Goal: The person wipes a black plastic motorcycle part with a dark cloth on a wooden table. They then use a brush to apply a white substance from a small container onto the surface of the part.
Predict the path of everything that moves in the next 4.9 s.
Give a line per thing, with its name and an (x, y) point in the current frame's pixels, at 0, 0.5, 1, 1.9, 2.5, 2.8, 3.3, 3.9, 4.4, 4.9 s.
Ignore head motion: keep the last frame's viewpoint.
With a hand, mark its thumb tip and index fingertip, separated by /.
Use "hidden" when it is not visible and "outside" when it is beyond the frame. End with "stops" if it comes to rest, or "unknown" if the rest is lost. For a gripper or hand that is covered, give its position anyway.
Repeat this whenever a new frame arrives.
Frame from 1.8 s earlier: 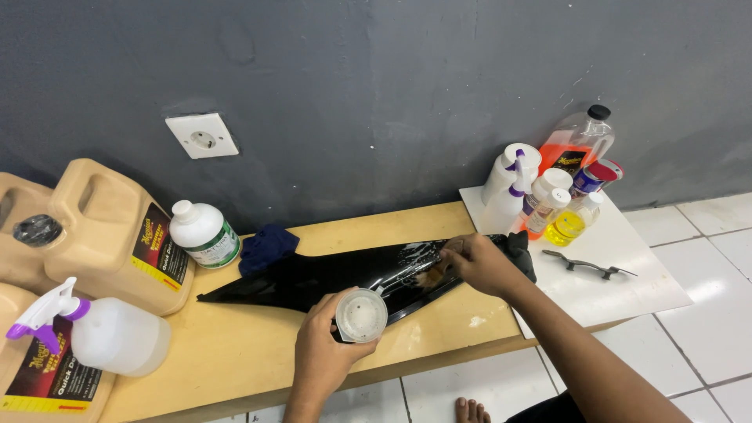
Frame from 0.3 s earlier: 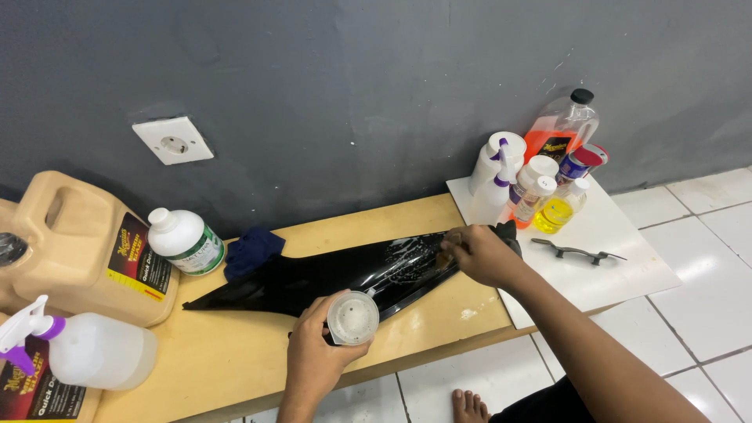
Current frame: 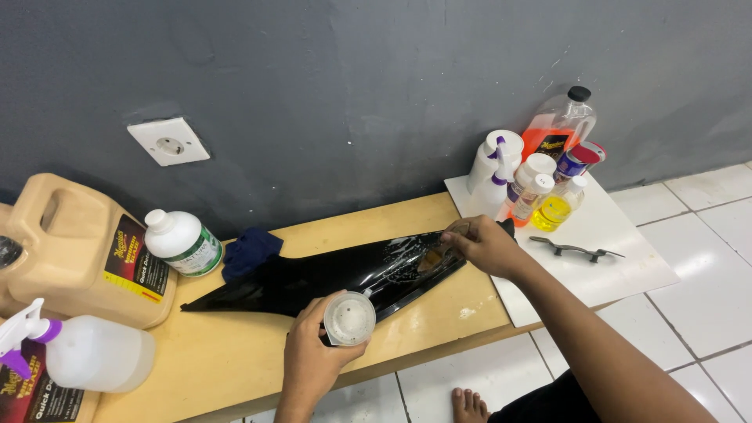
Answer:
small wooden paintbrush: (442, 249) (462, 238) (463, 245) (458, 252) (445, 266) (459, 257) (453, 250) (439, 270) (410, 279) (416, 279)
right hand: (441, 236)/(440, 249) (461, 230)/(458, 246) (463, 234)/(461, 244) (457, 237)/(463, 254) (441, 251)/(444, 273) (462, 237)/(464, 255) (450, 247)/(457, 259) (441, 249)/(449, 268) (407, 281)/(428, 292) (417, 265)/(422, 280)

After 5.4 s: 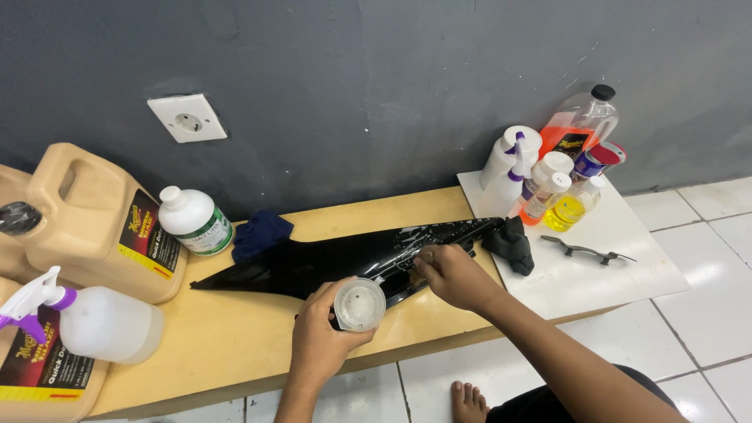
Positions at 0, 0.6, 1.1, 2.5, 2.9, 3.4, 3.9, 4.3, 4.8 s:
small clear plastic cup: (360, 305) (357, 305) (353, 302) (348, 301) (343, 300) (339, 300) (336, 300) (331, 300) (313, 302)
small wooden paintbrush: (418, 268) (427, 255) (408, 277) (398, 294) (400, 280) (394, 286) (393, 281) (392, 276) (392, 285)
left hand: (376, 329)/(360, 283) (373, 329)/(357, 281) (369, 328)/(352, 280) (365, 325)/(347, 280) (359, 325)/(341, 280) (356, 323)/(337, 278) (354, 324)/(333, 279) (350, 325)/(330, 281) (331, 330)/(307, 285)
right hand: (415, 260)/(416, 283) (423, 256)/(415, 259) (404, 281)/(397, 279) (401, 278)/(424, 293) (398, 283)/(415, 297) (393, 280)/(393, 293) (392, 279)/(395, 296) (391, 275)/(389, 284) (386, 289)/(384, 284)

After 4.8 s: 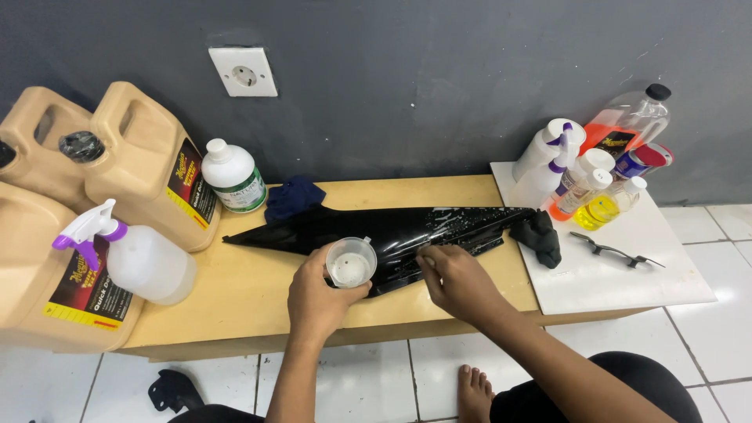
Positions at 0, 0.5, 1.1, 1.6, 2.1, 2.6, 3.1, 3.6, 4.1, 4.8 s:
small clear plastic cup: (350, 263) (330, 269) (307, 280) (299, 286) (295, 288) (297, 286) stops
small wooden paintbrush: (424, 258) (410, 263) (402, 266) (385, 272) (382, 271) (374, 276) (396, 271) (362, 293) (391, 275) (377, 288)
left hand: (366, 292)/(345, 247) (351, 297)/(323, 255) (329, 305)/(302, 272) (321, 309)/(291, 280) (314, 311)/(287, 283) (318, 310)/(291, 280) (315, 314)/(290, 279) (319, 312)/(293, 276) stops
right hand: (419, 262)/(417, 257) (413, 266)/(407, 260) (401, 282)/(399, 275) (393, 276)/(385, 271) (384, 290)/(381, 281) (384, 281)/(378, 275) (394, 281)/(394, 277) (366, 298)/(358, 292) (387, 276)/(388, 275) (376, 286)/(373, 288)

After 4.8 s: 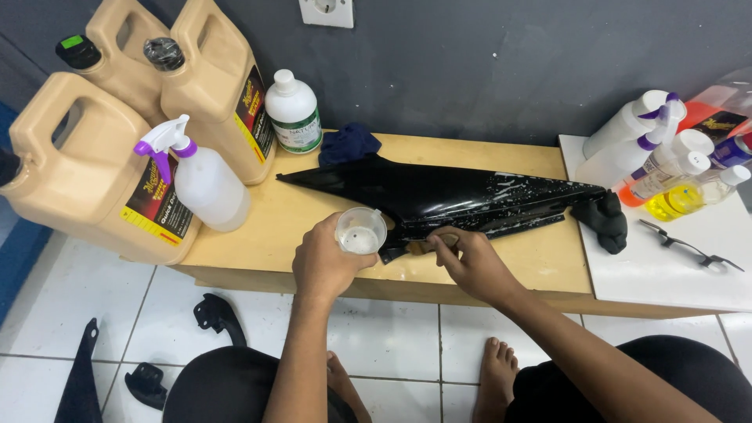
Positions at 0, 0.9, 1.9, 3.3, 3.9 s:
small clear plastic cup: (360, 231) (359, 232) (348, 236) stops
small wooden paintbrush: (431, 244) (431, 238) hidden (400, 237) (398, 243)
left hand: (377, 259)/(352, 221) (372, 262)/(350, 223) (358, 263)/(338, 227) stops
right hand: (432, 242)/(427, 244) (432, 244)/(430, 249) (400, 260)/(405, 260) (405, 237)/(400, 237) (395, 271)/(399, 268)

